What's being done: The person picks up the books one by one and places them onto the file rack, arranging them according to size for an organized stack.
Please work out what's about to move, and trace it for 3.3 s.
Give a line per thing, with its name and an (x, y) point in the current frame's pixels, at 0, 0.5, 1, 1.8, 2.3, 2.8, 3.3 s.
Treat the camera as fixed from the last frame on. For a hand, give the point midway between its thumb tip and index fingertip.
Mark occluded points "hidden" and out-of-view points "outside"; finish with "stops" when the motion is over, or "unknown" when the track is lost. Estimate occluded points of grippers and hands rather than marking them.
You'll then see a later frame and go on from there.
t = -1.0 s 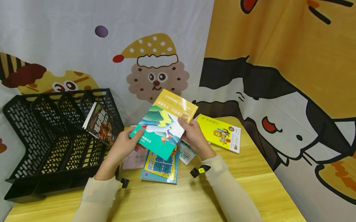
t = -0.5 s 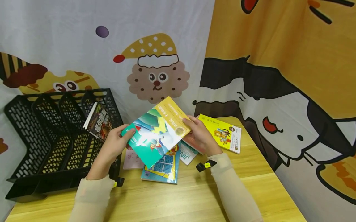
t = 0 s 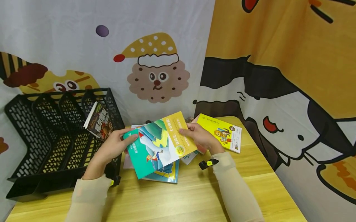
green and yellow picture book: (160, 145) (160, 125) (155, 128) (159, 145) (160, 129) (152, 131) (139, 130)
left hand: (138, 132) (136, 125) (134, 125) (141, 133) (140, 123) (143, 127) (130, 125)
right hand: (178, 130) (181, 120) (177, 125) (173, 142) (173, 128) (167, 130) (163, 138)

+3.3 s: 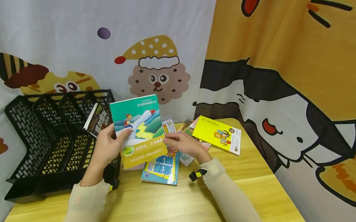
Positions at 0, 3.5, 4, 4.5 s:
green and yellow picture book: (140, 131) hidden (22, 131) (43, 127)
right hand: (163, 140) (113, 158) stops

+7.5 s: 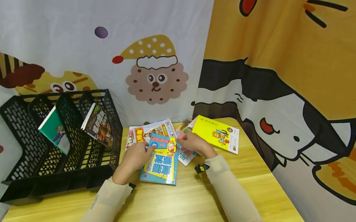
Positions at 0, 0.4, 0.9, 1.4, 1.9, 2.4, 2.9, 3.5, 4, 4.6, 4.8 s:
blue book with yellow cover panel: (160, 159) (160, 159) (160, 157) (161, 154) (157, 140) (152, 154) (154, 160) (153, 138) (157, 157) (156, 139) (156, 137)
left hand: (152, 146) (151, 154) (150, 155) (152, 152) (149, 137) (148, 142) (150, 147) (140, 131) (149, 142) (146, 131) (150, 134)
right hand: (178, 143) (177, 144) (173, 142) (167, 138) (171, 124) (170, 131) (166, 145) (170, 130) (164, 148) (165, 136) (165, 134)

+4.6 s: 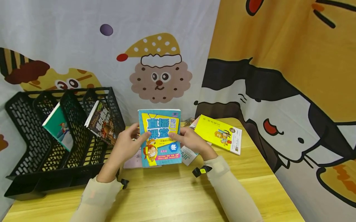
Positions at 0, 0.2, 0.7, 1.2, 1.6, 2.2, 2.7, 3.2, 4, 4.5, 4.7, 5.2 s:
blue book with yellow cover panel: (161, 138) (161, 136) (158, 139) (156, 141) (135, 130) (78, 116) (39, 110) (56, 109) (63, 111) (76, 114) (76, 118) (84, 127)
left hand: (149, 129) (153, 133) (151, 136) (149, 136) (126, 128) (64, 116) (21, 117) (49, 115) (59, 121) (74, 126) (77, 131) (88, 136)
right hand: (168, 135) (168, 133) (169, 130) (171, 128) (161, 138) (129, 155) (113, 154) stops

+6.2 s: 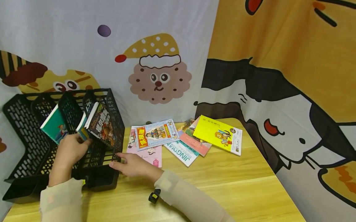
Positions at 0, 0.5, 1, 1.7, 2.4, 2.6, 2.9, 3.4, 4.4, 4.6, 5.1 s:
white cartoon book with red title banner: (157, 134) (157, 134) (157, 134) (157, 134) (157, 134) (157, 134) (156, 134) (157, 134) (158, 134) (159, 132) (158, 127)
left hand: (86, 141) (87, 138) (89, 141) (124, 131) (142, 136) (142, 138) (141, 141) (136, 138) (137, 135) (137, 132) (137, 128)
right hand: (113, 158) (113, 159) (118, 164) (156, 137) (176, 129) (176, 129) (175, 130) (176, 128) (177, 123) (177, 123) (179, 118)

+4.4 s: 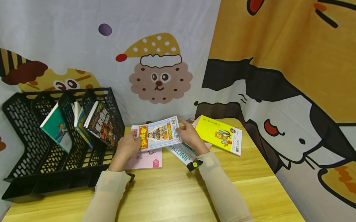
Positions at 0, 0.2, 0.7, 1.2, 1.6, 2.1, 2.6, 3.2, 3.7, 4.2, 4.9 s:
white cartoon book with red title banner: (159, 134) (159, 132) (159, 127) (156, 129) (155, 136) (154, 136) (152, 133) (154, 134) (153, 133) (151, 133) (117, 127)
left hand: (137, 135) (137, 132) (138, 128) (135, 123) (136, 124) (135, 122) (134, 122) (141, 122) (145, 125) (142, 126) (104, 122)
right hand: (178, 123) (178, 122) (179, 118) (175, 126) (172, 127) (170, 132) (169, 130) (164, 134) (163, 132) (160, 133) (149, 145)

